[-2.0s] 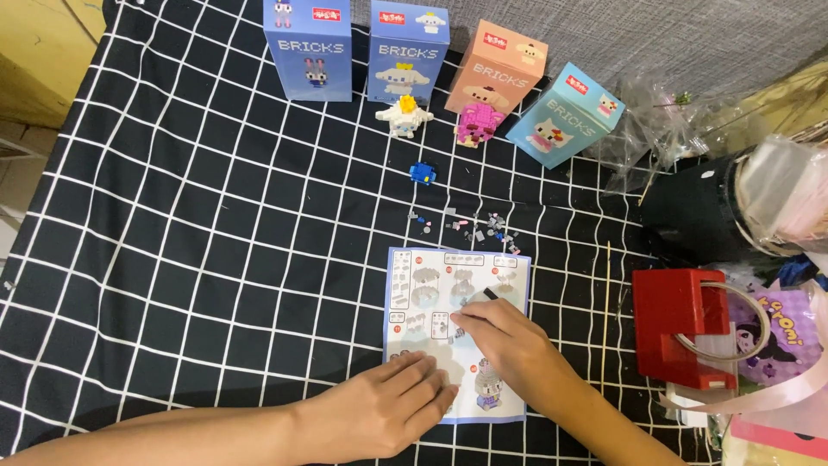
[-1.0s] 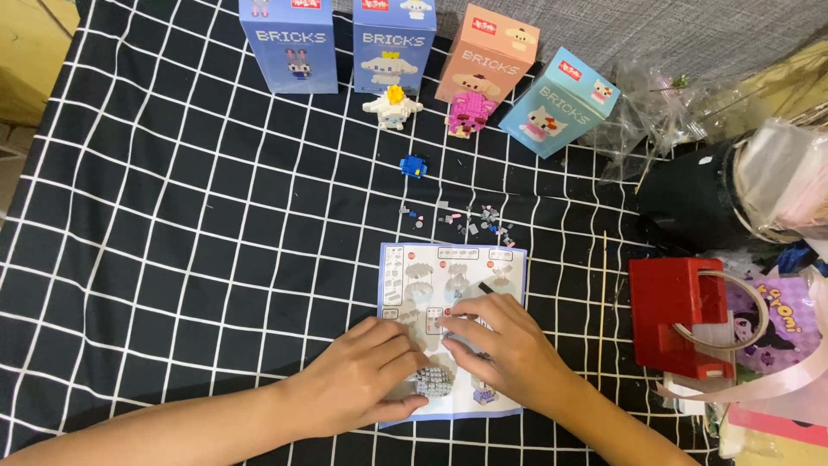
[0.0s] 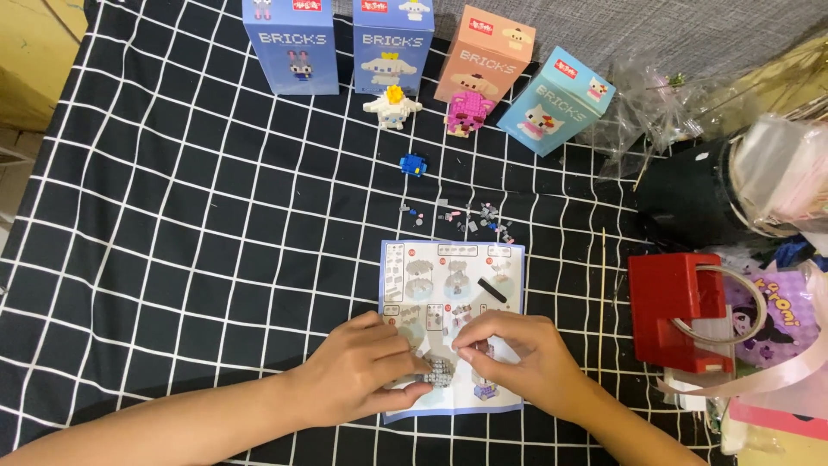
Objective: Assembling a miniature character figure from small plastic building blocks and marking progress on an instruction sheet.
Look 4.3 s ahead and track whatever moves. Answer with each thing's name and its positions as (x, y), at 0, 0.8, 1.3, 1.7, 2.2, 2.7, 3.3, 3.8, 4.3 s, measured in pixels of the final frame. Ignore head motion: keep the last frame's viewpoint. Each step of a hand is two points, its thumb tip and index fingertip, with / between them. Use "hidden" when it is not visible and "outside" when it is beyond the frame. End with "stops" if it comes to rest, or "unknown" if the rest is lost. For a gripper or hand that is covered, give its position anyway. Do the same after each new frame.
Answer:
right hand: (463, 355)/(451, 347) (435, 381)/(430, 370) (438, 379)/(428, 369) (436, 381)/(431, 370) (439, 376)/(430, 371) (438, 381)/(430, 370) stops

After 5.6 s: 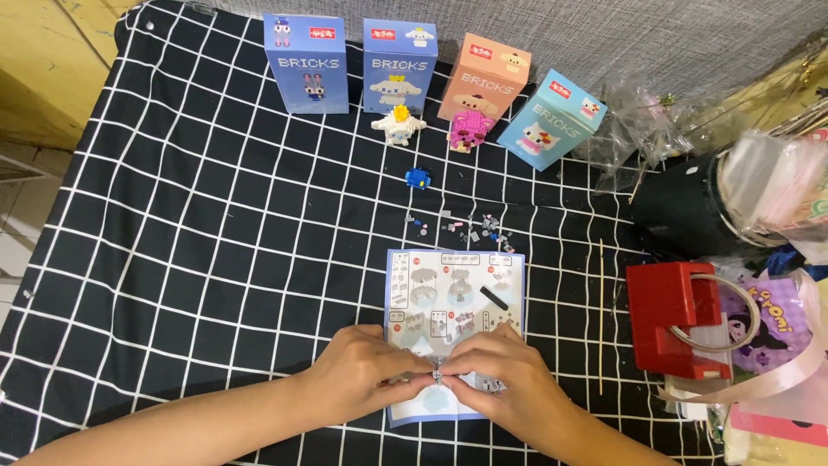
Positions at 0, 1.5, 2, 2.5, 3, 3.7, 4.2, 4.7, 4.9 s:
left hand: (430, 386)/(432, 370) (431, 386)/(429, 372) (441, 389)/(437, 380) (441, 397)/(436, 375) (441, 397)/(441, 363) (441, 398)/(443, 357) (440, 398)/(439, 362) (439, 388)/(437, 368) (439, 390)/(437, 369)
right hand: (441, 385)/(438, 373) (507, 335)/(492, 315) (471, 328)/(461, 318) (475, 344)/(473, 345) (463, 339)/(455, 329) (467, 316)/(460, 310) (465, 326)/(462, 317) (456, 383)/(450, 373) (447, 383)/(446, 377)

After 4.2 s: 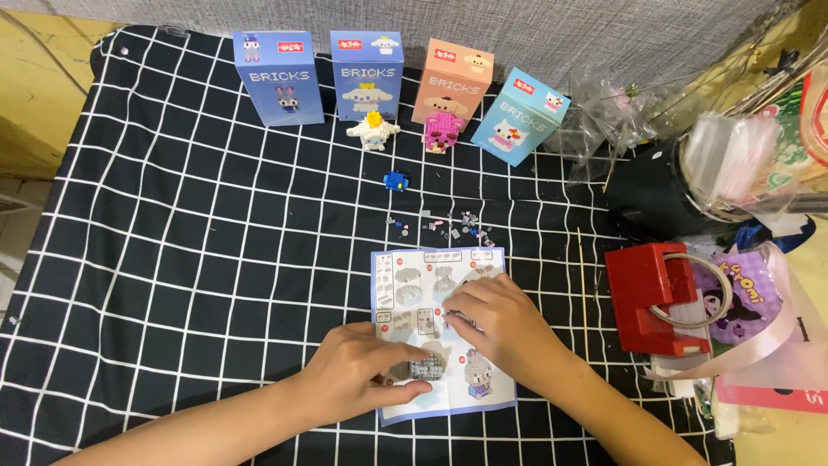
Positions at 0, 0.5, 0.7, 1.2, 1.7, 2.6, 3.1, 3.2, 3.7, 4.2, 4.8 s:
left hand: (426, 392)/(423, 357) (424, 382)/(422, 363) (425, 384)/(422, 364) (424, 384)/(421, 365) (426, 385)/(423, 365) (415, 377)/(421, 370) (417, 375)/(416, 371) (411, 372)/(418, 371) (407, 374)/(419, 376) (425, 385)/(427, 356) (426, 385)/(422, 362)
right hand: (448, 321)/(445, 312) (441, 376)/(435, 367) (432, 377)/(431, 371) (433, 375)/(429, 370) (445, 387)/(420, 359) (431, 370)/(432, 374) (431, 364)/(443, 379) (432, 364)/(439, 376) (440, 378)/(431, 373) (431, 373)/(429, 366) (430, 370)/(435, 376)

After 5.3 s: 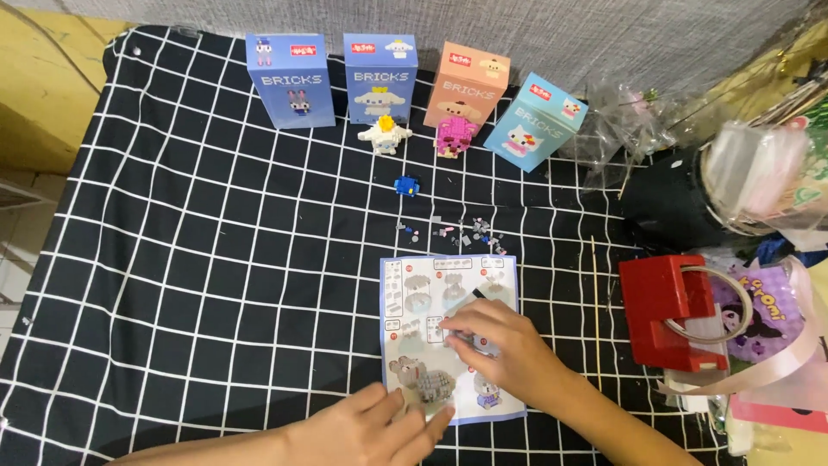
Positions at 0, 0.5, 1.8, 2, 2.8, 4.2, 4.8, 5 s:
left hand: (428, 441)/(448, 411) (418, 462)/(435, 437) (429, 465)/(430, 436) (430, 465)/(429, 435) (426, 405)/(413, 380) (425, 401)/(426, 379) outside/(420, 460) outside/(388, 465)

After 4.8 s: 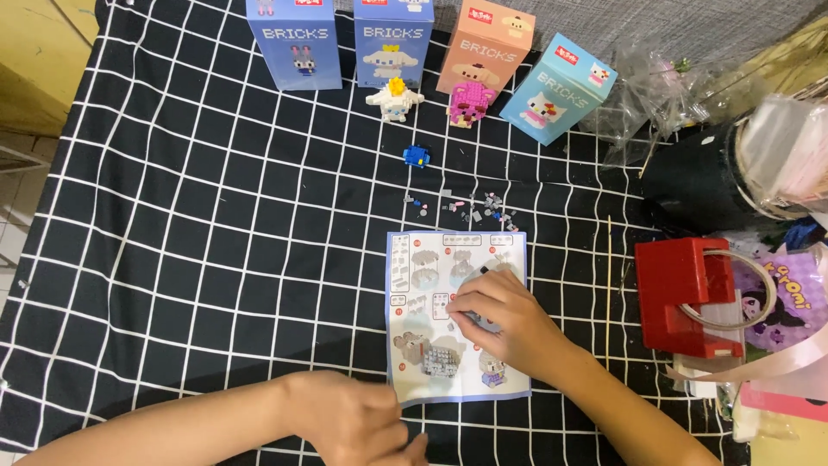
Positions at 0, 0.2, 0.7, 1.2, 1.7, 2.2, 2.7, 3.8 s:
left hand: (412, 453)/(425, 436) outside/(393, 440) (409, 383)/(415, 343) (409, 381)/(411, 342) (411, 375)/(418, 345) (430, 393)/(420, 339) (432, 390)/(434, 340) (433, 382)/(430, 357)
right hand: (453, 319)/(451, 313) (455, 317)/(451, 312) (455, 317)/(452, 312) (484, 321)/(468, 302) (463, 321)/(453, 312) (462, 322)/(456, 319) (466, 324)/(457, 312) (481, 332)/(478, 327)

